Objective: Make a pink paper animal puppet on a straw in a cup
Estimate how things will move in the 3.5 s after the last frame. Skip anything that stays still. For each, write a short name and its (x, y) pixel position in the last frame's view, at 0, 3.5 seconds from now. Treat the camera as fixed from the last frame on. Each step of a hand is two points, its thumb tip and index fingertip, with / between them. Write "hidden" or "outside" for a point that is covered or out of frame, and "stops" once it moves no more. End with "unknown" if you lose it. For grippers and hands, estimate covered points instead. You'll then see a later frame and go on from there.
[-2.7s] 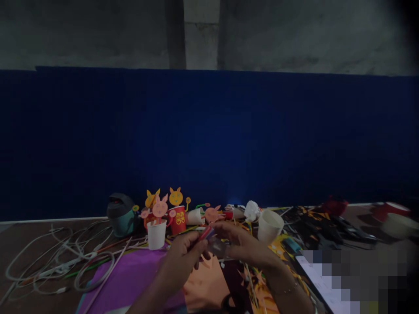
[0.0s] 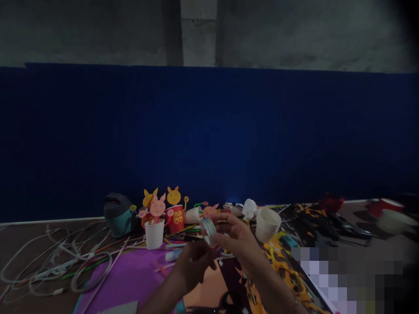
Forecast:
left hand: (219, 247)/(216, 259) (201, 227)/(197, 224)
right hand: (212, 237)/(211, 220) (210, 246)/(205, 251)

